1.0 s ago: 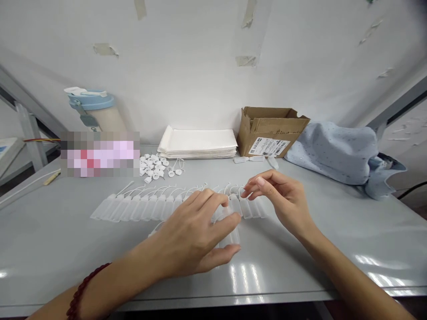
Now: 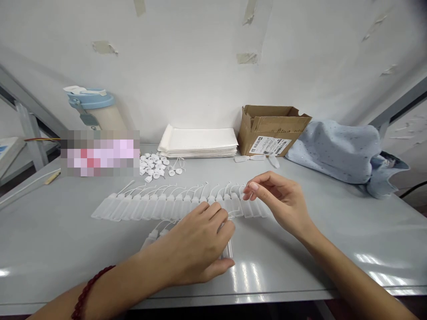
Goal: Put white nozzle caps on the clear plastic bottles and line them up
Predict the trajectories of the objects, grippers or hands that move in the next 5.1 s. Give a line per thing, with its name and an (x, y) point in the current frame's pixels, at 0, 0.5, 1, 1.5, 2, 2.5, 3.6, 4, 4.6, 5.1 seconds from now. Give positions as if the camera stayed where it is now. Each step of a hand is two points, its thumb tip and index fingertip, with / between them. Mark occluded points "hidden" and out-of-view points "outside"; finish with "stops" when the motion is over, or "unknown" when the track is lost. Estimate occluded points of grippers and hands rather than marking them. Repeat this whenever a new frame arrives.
clear plastic bottle: (274, 161) (274, 161) (274, 161) (274, 161) (274, 161) (273, 166) (232, 187) (224, 193) (219, 201) (222, 205)
white nozzle cap: (171, 172) (171, 172) (171, 172) hidden hidden hidden (199, 177) (210, 189) (218, 194) (222, 199)
left hand: (230, 260)/(223, 239) (230, 267)/(223, 244) (203, 193)/(209, 197) (175, 175)/(189, 171) (172, 178)/(187, 174) (173, 172)/(188, 165) (204, 176)/(199, 175) (214, 188)/(212, 184) (221, 197)/(220, 194) (224, 203)/(223, 196)
right hand: (250, 184)/(249, 192) (251, 183)/(250, 191) (259, 166)/(257, 170) (266, 167)/(263, 160) (267, 168)/(264, 164) (269, 167)/(264, 163) (250, 178)/(249, 171) (244, 191)/(237, 182) (238, 202)/(223, 192) (234, 207)/(223, 193)

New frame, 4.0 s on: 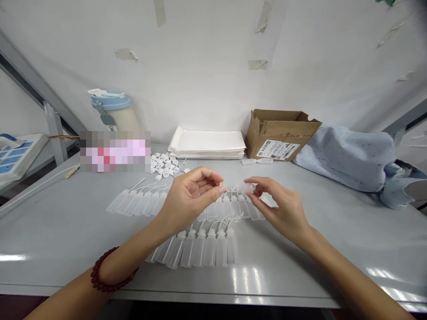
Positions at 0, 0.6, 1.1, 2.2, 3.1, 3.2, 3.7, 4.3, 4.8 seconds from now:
clear plastic bottle: (247, 188) (241, 196) (243, 200) (246, 205) (243, 211) (243, 211) (244, 208) hidden hidden
white nozzle cap: (222, 188) (230, 193) (233, 198) (235, 205) (246, 200) (247, 200) (246, 194) (252, 187) (253, 185)
left hand: (225, 188)/(223, 184) (231, 197)/(231, 194) (235, 203)/(234, 196) (233, 208)/(241, 210) (241, 227)/(249, 194) (240, 225)/(248, 194) (247, 227)/(247, 199) (149, 139)/(131, 145) (138, 140)/(120, 148)
right hand: (252, 193)/(246, 183) (246, 204)/(233, 193) (243, 208)/(233, 194) (241, 211)/(234, 197) (244, 205)/(241, 200) (243, 206)/(241, 201) (244, 206)/(239, 197) (248, 197)/(244, 189) (250, 196)/(247, 189)

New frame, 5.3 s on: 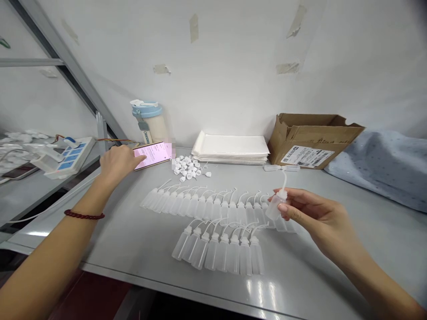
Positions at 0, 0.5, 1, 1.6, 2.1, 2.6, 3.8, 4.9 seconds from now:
clear plastic bottle: (276, 206) (274, 206) (273, 208) (270, 216) (273, 225) (274, 238) (270, 263) (267, 262)
white nozzle cap: (282, 194) (281, 194) (279, 196) (272, 203) (274, 209) (272, 221) hidden hidden
left hand: (154, 156)/(133, 161) (149, 158)/(132, 163) (176, 163)/(163, 171) (272, 231)/(273, 202) (276, 237)/(278, 209) (272, 248)/(271, 226) (272, 279)/(270, 250) (273, 283)/(265, 254)
right hand: (279, 206)/(275, 197) (276, 206)/(273, 196) (275, 206)/(272, 198) (273, 212)/(266, 206) (269, 217)/(274, 214) (266, 229)/(280, 226) (292, 193)/(302, 217) (292, 191)/(300, 213)

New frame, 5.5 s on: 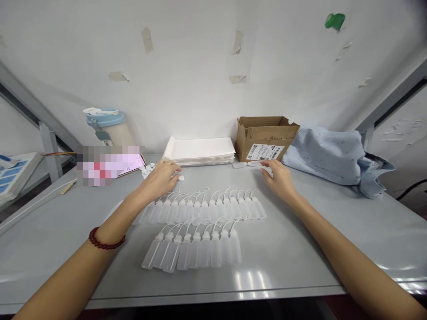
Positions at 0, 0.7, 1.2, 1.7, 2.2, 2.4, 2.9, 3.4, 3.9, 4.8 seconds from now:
clear plastic bottle: (254, 164) (254, 164) (255, 166) (257, 171) (227, 195) (225, 197) (226, 198) (229, 196) (231, 198) (232, 206)
white nozzle cap: hidden hidden (184, 172) (194, 177) (213, 190) (218, 194) (221, 197) (226, 193) (229, 189) (233, 195)
left hand: (177, 173)/(181, 172) (174, 175)/(182, 174) (185, 171)/(187, 174) (195, 178)/(197, 177) (211, 191)/(214, 187) (215, 195)/(220, 194) (216, 201)/(226, 200) (216, 200)/(226, 195) (215, 206)/(230, 193) (230, 218)/(236, 200)
right hand: (263, 169)/(259, 166) (259, 172)/(257, 164) (260, 172)/(254, 163) (260, 171)/(256, 170) (230, 200)/(229, 189) (228, 205)/(225, 191) (228, 206)/(222, 191) (231, 203)/(228, 191) (232, 201)/(232, 189) (225, 205)/(228, 196)

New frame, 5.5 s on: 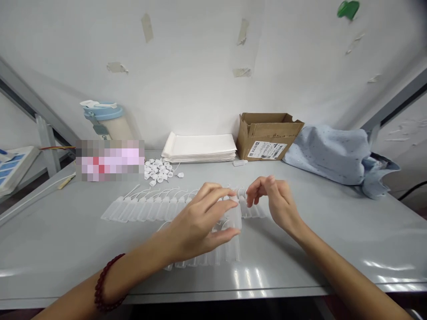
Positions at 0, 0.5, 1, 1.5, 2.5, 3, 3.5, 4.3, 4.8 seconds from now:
clear plastic bottle: (236, 216) (248, 247) (248, 246) (244, 245) stops
clear plastic bottle: (240, 163) (240, 163) (240, 163) (240, 163) (246, 167) (254, 166) (220, 203) (225, 203) (226, 205)
white nozzle cap: (234, 198) (237, 209) (239, 220) (242, 229) stops
white nozzle cap: hidden hidden hidden hidden (175, 168) (193, 172) (219, 197) (220, 199) (225, 193)
left hand: (237, 231)/(241, 211) (252, 263)/(251, 240) (250, 258)/(242, 246) (185, 165)/(184, 171) (172, 169)/(177, 171) (192, 176)/(195, 177) (216, 200)/(219, 204) (218, 202)/(221, 202) (219, 203)/(223, 197)
right hand: (268, 173)/(249, 197) (284, 162)/(266, 184) (265, 170)/(260, 190) (252, 170)/(247, 167) (248, 170)/(240, 163) (249, 169)/(248, 164) (227, 207)/(215, 188) (226, 211)/(218, 196) (228, 204)/(224, 197)

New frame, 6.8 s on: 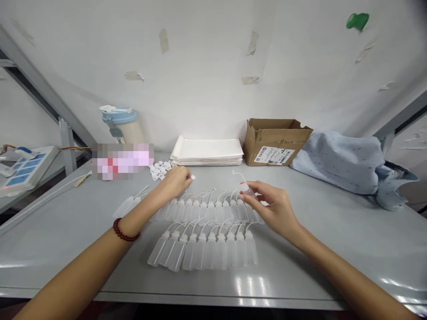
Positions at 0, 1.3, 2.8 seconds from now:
clear plastic bottle: (248, 196) (234, 209) (237, 213)
white nozzle cap: (244, 187) hidden (235, 204)
white nozzle cap: (192, 177) (228, 202) (228, 205)
left hand: (191, 180)/(191, 185) (234, 206)/(233, 205) (232, 209)/(234, 208)
right hand: (242, 195)/(239, 190) (237, 208)/(227, 197) (234, 211)/(234, 202)

